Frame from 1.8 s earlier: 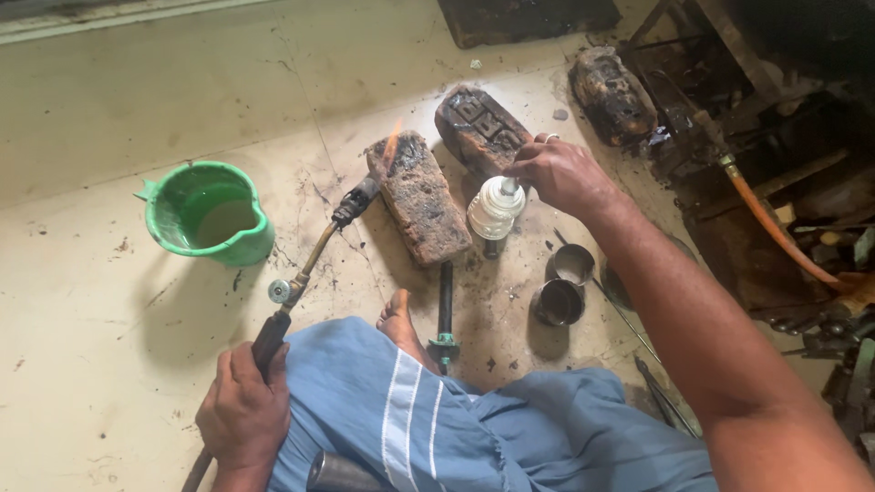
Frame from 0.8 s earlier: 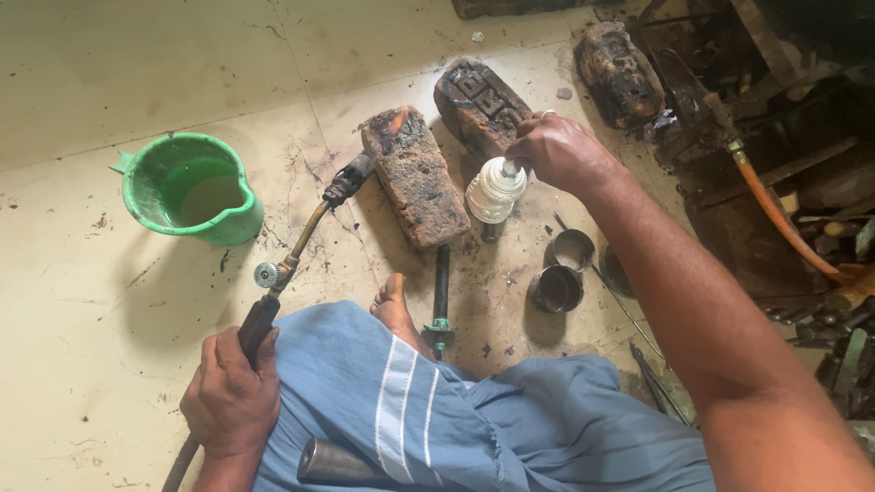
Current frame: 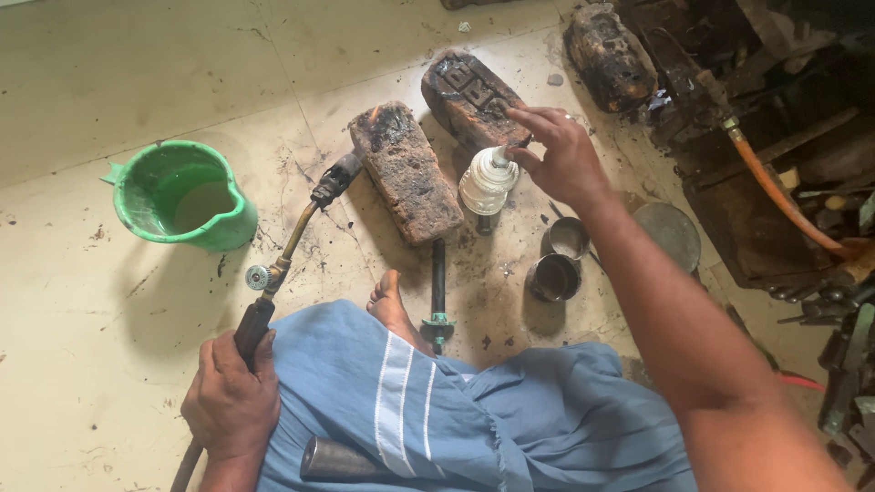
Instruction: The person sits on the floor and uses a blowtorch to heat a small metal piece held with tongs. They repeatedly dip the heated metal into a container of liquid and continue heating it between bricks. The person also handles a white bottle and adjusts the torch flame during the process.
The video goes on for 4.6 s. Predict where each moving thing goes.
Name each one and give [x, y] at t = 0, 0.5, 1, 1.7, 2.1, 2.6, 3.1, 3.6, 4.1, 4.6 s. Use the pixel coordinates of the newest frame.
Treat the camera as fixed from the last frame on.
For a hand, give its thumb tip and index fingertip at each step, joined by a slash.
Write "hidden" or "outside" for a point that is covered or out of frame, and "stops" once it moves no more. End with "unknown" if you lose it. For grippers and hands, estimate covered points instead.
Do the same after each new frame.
brass gas blowtorch with black handle: [280, 267] [274, 267] [271, 267] [271, 268] [271, 268] [278, 258] [275, 257] [272, 255] [278, 260] [307, 256]
small pointed silver cap piece: [500, 157] [500, 157] [503, 155] [504, 154] [500, 156] [500, 156] [500, 156] [500, 156] [542, 149] [434, 121]
left hand: [272, 333]/[234, 337] [269, 335]/[234, 338] [268, 335]/[231, 338] [267, 335]/[231, 338] [267, 336]/[233, 338] [270, 331]/[235, 336] [267, 333]/[229, 338] [266, 329]/[229, 335] [270, 330]/[235, 335] [264, 338]/[253, 332]
right hand: [507, 154]/[507, 112] [493, 172]/[530, 137] [482, 159]/[519, 126] [484, 157]/[518, 128] [476, 160]/[526, 129] [562, 215]/[583, 200] [565, 275]/[567, 266] [510, 181]/[533, 152] [533, 148]/[550, 133] [403, 142]/[388, 113]

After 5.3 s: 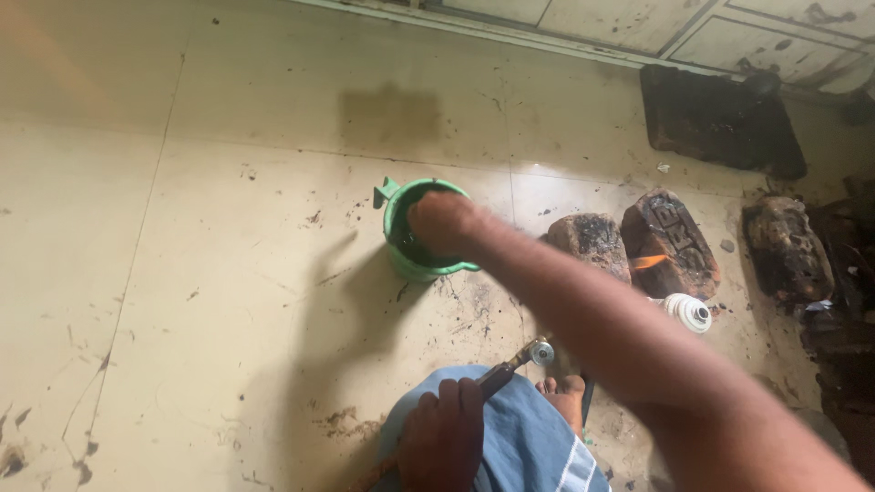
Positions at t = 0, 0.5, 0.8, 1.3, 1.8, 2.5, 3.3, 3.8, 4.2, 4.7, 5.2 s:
brass gas blowtorch with black handle: [529, 350] [526, 347] [530, 347] [522, 346] [500, 339] [448, 324] [457, 327] [443, 323] [464, 326] [458, 314] [443, 305]
small pointed silver cap piece: hidden hidden hidden [455, 154] hidden hidden outside outside [808, 387] outside [821, 491]
left hand: [466, 392]/[462, 396] [466, 397]/[463, 395] [463, 394]/[459, 383] [458, 392]/[454, 395] [442, 396]/[435, 391] [414, 386]/[393, 385] [427, 382]/[407, 384] [413, 382]/[394, 380] [437, 385]/[416, 385] [420, 378]/[394, 388] [403, 371]/[380, 376]
right hand: [436, 236]/[443, 232] [429, 239]/[431, 242] [445, 186]/[446, 190] [466, 169]/[459, 137] outside [852, 350]/[872, 339] outside outside [827, 374]/[837, 357] outside/[815, 475] outside/[826, 485]

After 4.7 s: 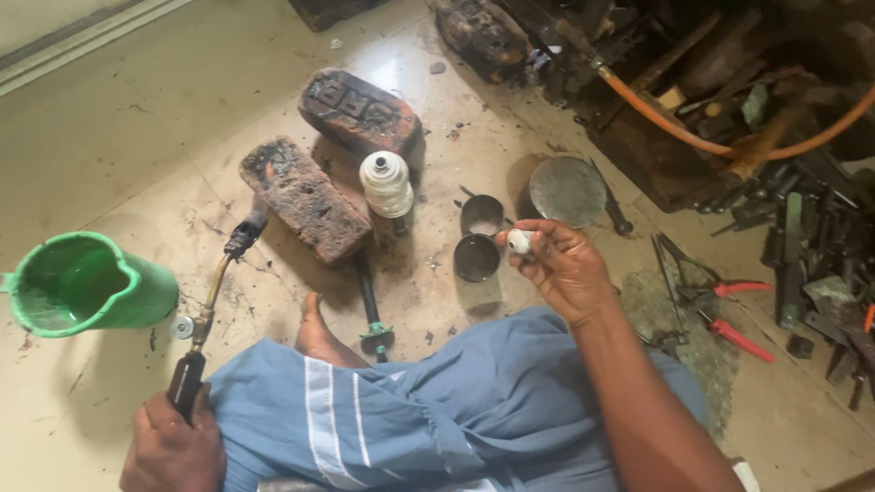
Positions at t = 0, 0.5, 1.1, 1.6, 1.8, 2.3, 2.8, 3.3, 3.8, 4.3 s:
small pointed silver cap piece: [520, 242] [538, 229] [521, 226] [512, 229] [516, 228] [529, 227] [522, 232] [492, 249] hidden hidden
right hand: [533, 234]/[518, 224] [553, 229]/[545, 221] [537, 224]/[529, 215] [517, 244]/[514, 219] [516, 242]/[518, 213] [521, 242]/[531, 214] [526, 239]/[524, 217] [495, 250]/[493, 240] [491, 255]/[477, 254] [491, 262]/[477, 255]

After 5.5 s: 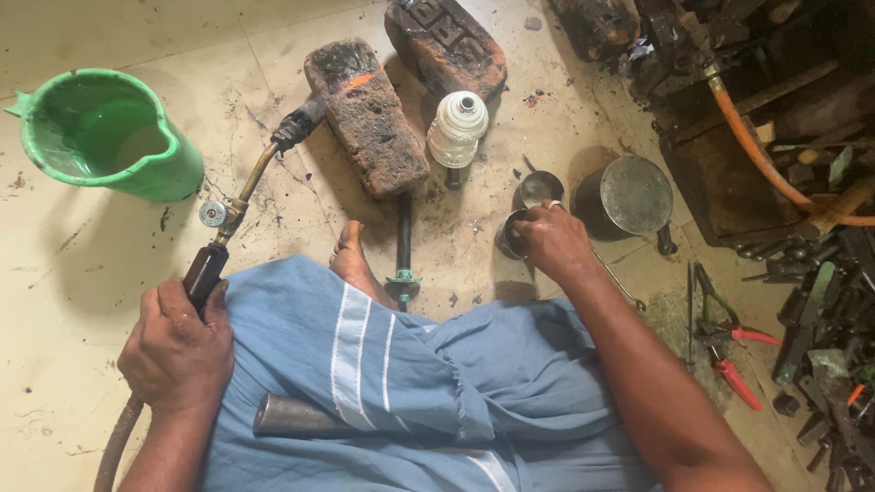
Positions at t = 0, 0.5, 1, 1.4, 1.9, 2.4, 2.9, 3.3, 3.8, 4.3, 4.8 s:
small pointed silver cap piece: hidden [507, 103] [478, 99] [480, 100] [478, 96] [470, 100] stops
right hand: [524, 240]/[517, 229] [511, 117]/[505, 101] [484, 109]/[472, 88] [490, 115]/[475, 93] [493, 109]/[474, 73] [521, 137]/[525, 113] [466, 118]/[470, 71] [464, 113]/[471, 82] [464, 109]/[472, 86] [470, 119]/[495, 82] [501, 214]/[516, 195]

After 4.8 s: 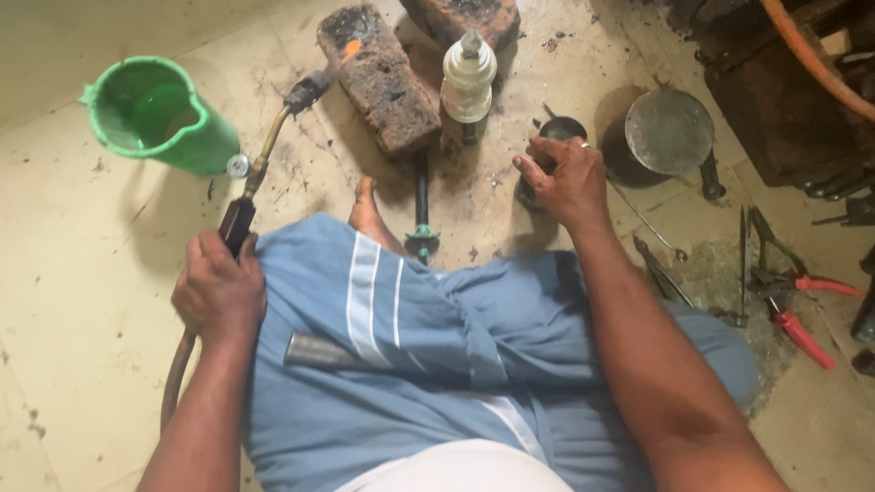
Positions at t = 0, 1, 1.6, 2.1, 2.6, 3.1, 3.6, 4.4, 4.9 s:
brass gas blowtorch with black handle: [258, 165] [238, 170] [239, 188] [232, 197] [223, 190] [226, 196] [250, 230] [255, 238] [256, 240]
left hand: [255, 243]/[223, 249] [246, 244]/[208, 250] [244, 258]/[205, 266] [240, 267]/[206, 276] [235, 266]/[201, 275] [238, 269]/[207, 275] [257, 278]/[228, 287] [257, 284]/[229, 297] [257, 285]/[229, 302]
right hand: [516, 162]/[533, 142] [497, 282]/[500, 272] [499, 280]/[510, 281] [509, 295]/[521, 300] [503, 292]/[513, 296] [500, 300]/[508, 304] [518, 130]/[520, 106] [467, 65]/outside [464, 60]/outside

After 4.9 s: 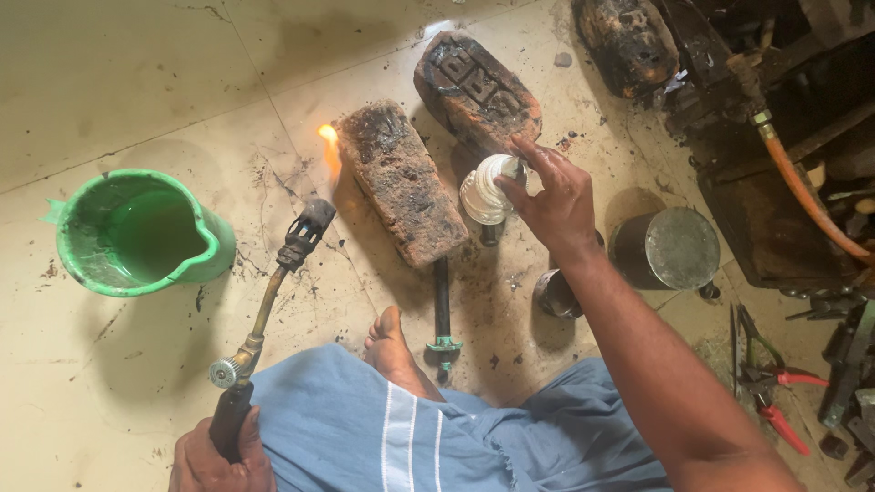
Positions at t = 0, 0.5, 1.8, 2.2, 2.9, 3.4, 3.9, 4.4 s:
brass gas blowtorch with black handle: [250, 350] [251, 350] [249, 349] [249, 349] [251, 339] [250, 312] [236, 331] [230, 328]
left hand: [255, 407]/[220, 429] [255, 408]/[219, 428] [256, 407]/[221, 427] [254, 408]/[220, 428] [257, 399]/[223, 417] [252, 392]/[212, 409] [241, 412]/[194, 423] [241, 406]/[200, 415]
right hand: [496, 179]/[516, 132] [497, 179]/[515, 133] [500, 181]/[519, 134] [499, 180]/[517, 133] [508, 235]/[547, 180] [473, 394]/[469, 368] [485, 401]/[482, 384] [542, 222]/[566, 185]

